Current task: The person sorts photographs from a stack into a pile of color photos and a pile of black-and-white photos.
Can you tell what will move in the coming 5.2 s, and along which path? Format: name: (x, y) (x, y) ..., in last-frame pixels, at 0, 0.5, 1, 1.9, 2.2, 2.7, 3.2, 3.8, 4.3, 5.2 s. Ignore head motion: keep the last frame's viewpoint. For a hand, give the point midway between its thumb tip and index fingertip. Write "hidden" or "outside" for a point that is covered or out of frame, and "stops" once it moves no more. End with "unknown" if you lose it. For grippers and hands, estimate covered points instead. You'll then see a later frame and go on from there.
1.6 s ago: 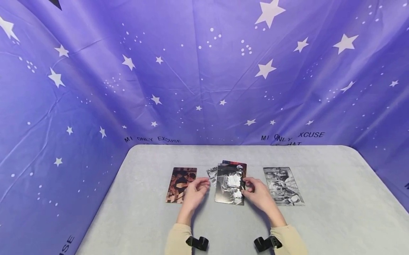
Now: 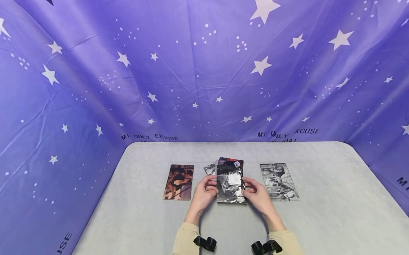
dark glossy black-and-white photo: (231, 183) (237, 181) (243, 181) (265, 182) (270, 184) (277, 185) (279, 185) (279, 182) stops
left hand: (220, 186) (227, 184) (233, 182) (256, 184) (260, 185) (267, 187) (271, 186) (268, 185) (268, 187) (249, 184)
right hand: (246, 187) (252, 182) (257, 183) (281, 184) (287, 185) (293, 186) (294, 186) (293, 184) (294, 184) (282, 186)

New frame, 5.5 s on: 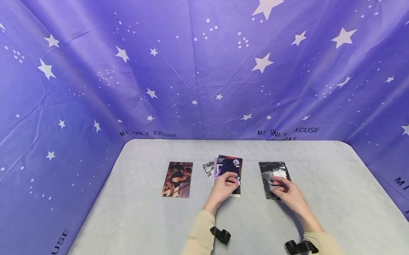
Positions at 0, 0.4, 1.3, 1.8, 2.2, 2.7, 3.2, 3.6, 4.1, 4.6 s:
purple portrait color photo: (228, 172) (228, 172) (228, 176) (228, 178) (226, 181) (221, 181) (216, 181) (211, 183) (199, 184) (192, 182)
left hand: (241, 181) (224, 179) (216, 180) (216, 181) (214, 183) (209, 183) (204, 182) (199, 185) (188, 185) (180, 184)
right hand: (275, 184) (262, 184) (242, 185) (242, 185) (240, 184) (234, 184) (227, 181) (223, 182) (211, 185) (203, 183)

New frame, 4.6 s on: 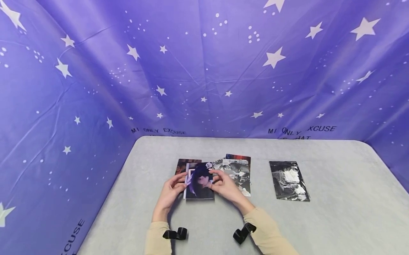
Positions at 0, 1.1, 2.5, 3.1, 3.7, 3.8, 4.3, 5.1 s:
purple portrait color photo: (200, 180) (187, 177) stops
left hand: (189, 181) (176, 177) (175, 176) (184, 176) (190, 178) (192, 177) (203, 177) (226, 182)
right hand: (212, 181) (200, 178) (206, 178) (222, 175) (240, 174) (243, 174) (252, 176) (253, 182)

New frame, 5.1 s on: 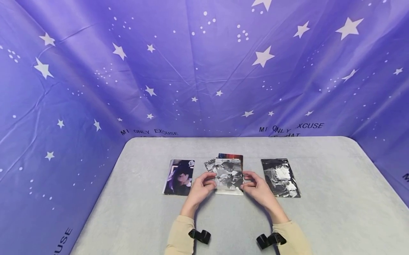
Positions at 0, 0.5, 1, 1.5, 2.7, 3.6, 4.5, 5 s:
gray black-and-white photo of people: (229, 176) (230, 179) (233, 181) (239, 180) (263, 178) (277, 178) stops
left hand: (218, 181) (219, 181) (222, 181) (228, 179) (252, 178) (266, 180) (269, 182) (249, 183)
right hand: (246, 181) (246, 181) (248, 180) (254, 178) (279, 176) (293, 177) (297, 175) (287, 175)

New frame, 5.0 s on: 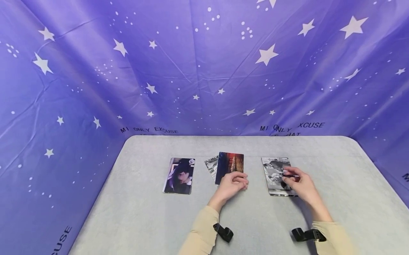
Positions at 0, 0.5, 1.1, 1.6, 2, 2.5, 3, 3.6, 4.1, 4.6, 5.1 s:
red and dark blue color photo: (230, 169) (230, 169) (230, 169) (230, 169) (230, 170) (231, 171) (232, 175) (225, 175) (216, 176) (207, 176) (199, 176)
left hand: (250, 182) (236, 179) (221, 173) (219, 172) (219, 172) (219, 172) (219, 175) (214, 177) (204, 177) (195, 176) (188, 176)
right hand: (288, 174) (278, 174) (265, 175) (255, 176) (250, 174) (250, 173) (248, 176) (242, 176) (233, 176) (224, 178) (216, 177)

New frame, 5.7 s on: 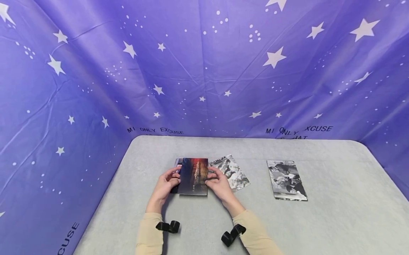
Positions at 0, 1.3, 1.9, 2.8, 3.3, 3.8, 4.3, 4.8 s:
red and dark blue color photo: (194, 176) (183, 178) stops
left hand: (182, 176) (169, 176) (175, 177) (188, 179) (201, 179) (215, 182) stops
right hand: (209, 176) (199, 179) (213, 178) (240, 174) (245, 171) (247, 171) (247, 174) (250, 177)

